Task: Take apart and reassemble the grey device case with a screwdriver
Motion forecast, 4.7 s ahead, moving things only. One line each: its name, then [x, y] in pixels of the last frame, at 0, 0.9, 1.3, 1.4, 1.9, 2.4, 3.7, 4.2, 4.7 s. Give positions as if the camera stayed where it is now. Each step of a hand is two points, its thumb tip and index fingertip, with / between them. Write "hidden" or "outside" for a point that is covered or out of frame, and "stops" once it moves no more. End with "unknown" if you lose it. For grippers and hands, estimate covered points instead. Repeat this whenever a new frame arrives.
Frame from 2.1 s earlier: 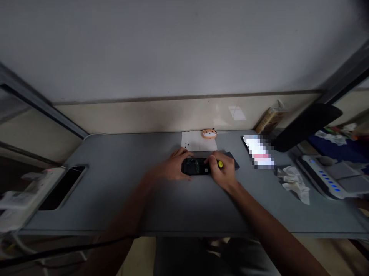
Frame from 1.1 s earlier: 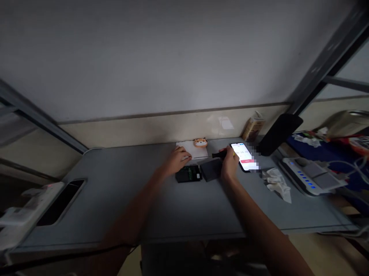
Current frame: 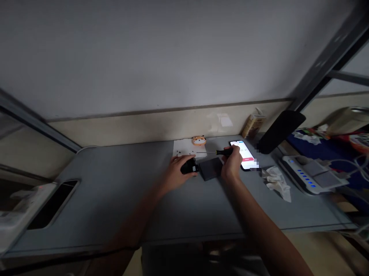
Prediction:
black and yellow screwdriver: [224, 152] [224, 154] [214, 157] [214, 157] [211, 158] [215, 155] [213, 155] [210, 158] [211, 160]
green circuit board: [190, 166] [197, 186] stops
left hand: [194, 172]/[195, 157] [180, 163]/[179, 167] [178, 163]/[178, 167] [178, 163]/[177, 167] [177, 161]/[176, 166] [196, 174]/[202, 169] [174, 160]/[176, 162] stops
right hand: [234, 146]/[228, 149] [237, 148]/[226, 152] [225, 148]/[217, 155] [225, 147]/[216, 155] [223, 149]/[214, 157] [227, 146]/[217, 154] [220, 141]/[214, 152] [212, 143]/[208, 155] [214, 145]/[210, 157]

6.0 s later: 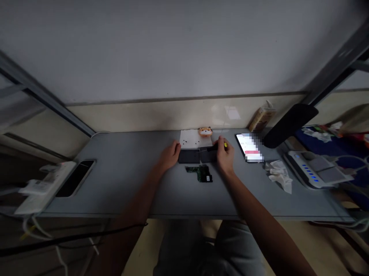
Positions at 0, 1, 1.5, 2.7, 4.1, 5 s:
black and yellow screwdriver: [216, 146] [212, 146] [218, 145] [209, 178] [225, 139] [210, 139]
green circuit board: [202, 172] [202, 172] [202, 172] [199, 173] [193, 156] [193, 158]
left hand: [180, 146]/[180, 148] [180, 146]/[180, 149] [179, 146]/[181, 150] [175, 153]/[177, 153] [192, 154]/[193, 143] [195, 163]/[198, 146]
right hand: [221, 134]/[214, 147] [217, 134]/[213, 146] [221, 131]/[217, 144] [205, 180]/[202, 174] [229, 128]/[221, 137] [207, 133]/[208, 139]

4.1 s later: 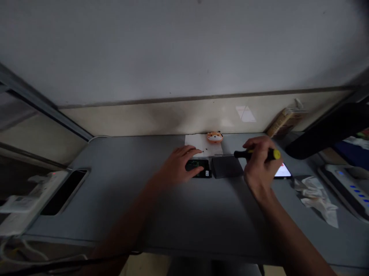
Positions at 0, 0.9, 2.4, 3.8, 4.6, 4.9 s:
black and yellow screwdriver: [247, 155] [223, 149] [225, 156] [222, 155] [213, 151] [216, 156]
left hand: [199, 167]/[200, 153] [203, 176]/[206, 156] [197, 161]/[199, 164] [204, 176]/[205, 160] [204, 177]/[203, 166] [204, 177]/[204, 164]
right hand: [255, 140]/[241, 149] [219, 142]/[220, 148] [227, 138]/[225, 153] [216, 149]/[220, 153] [202, 148]/[211, 150] [209, 149]/[215, 153]

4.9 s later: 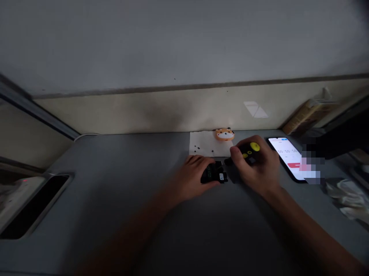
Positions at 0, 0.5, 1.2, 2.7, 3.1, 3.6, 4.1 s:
black and yellow screwdriver: [239, 156] [244, 154] [253, 152] [244, 152] [242, 150] [244, 146] [248, 149]
left hand: [216, 182]/[215, 165] [216, 181]/[217, 163] [214, 168]/[214, 171] [216, 179]/[217, 161] stops
right hand: [229, 146]/[237, 152] [234, 145]/[240, 151] [255, 134]/[257, 146] [235, 143]/[243, 151] [227, 144]/[237, 148] [252, 130]/[232, 136] [262, 126]/[244, 137]

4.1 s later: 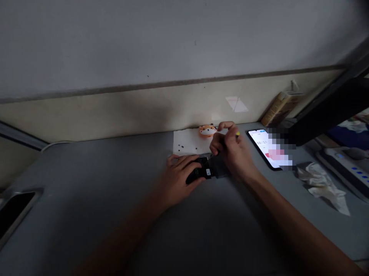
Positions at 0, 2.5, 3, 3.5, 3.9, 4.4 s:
black and yellow screwdriver: [223, 144] [225, 143] [232, 141] [228, 138] [228, 142] [224, 139]
right hand: [233, 121]/[220, 132] [236, 120]/[214, 136] [243, 116]/[219, 130] [239, 115]/[218, 128] [232, 120]/[223, 133] [238, 119]/[220, 130]

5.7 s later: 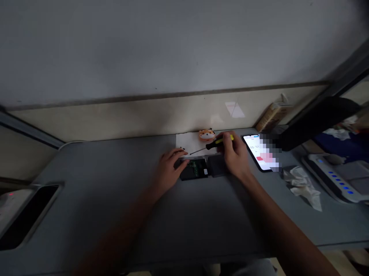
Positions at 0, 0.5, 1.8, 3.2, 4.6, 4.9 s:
black and yellow screwdriver: [214, 143] [212, 146] [208, 148] [196, 151] [197, 149] [197, 145]
left hand: [185, 158]/[187, 155] [185, 157]/[186, 158] [178, 159]/[184, 161] [180, 164]/[187, 163] stops
right hand: [224, 131]/[216, 140] [223, 132]/[213, 143] [214, 137]/[208, 146] [196, 134]/[197, 141] [195, 135]/[203, 141] [209, 128]/[200, 135]

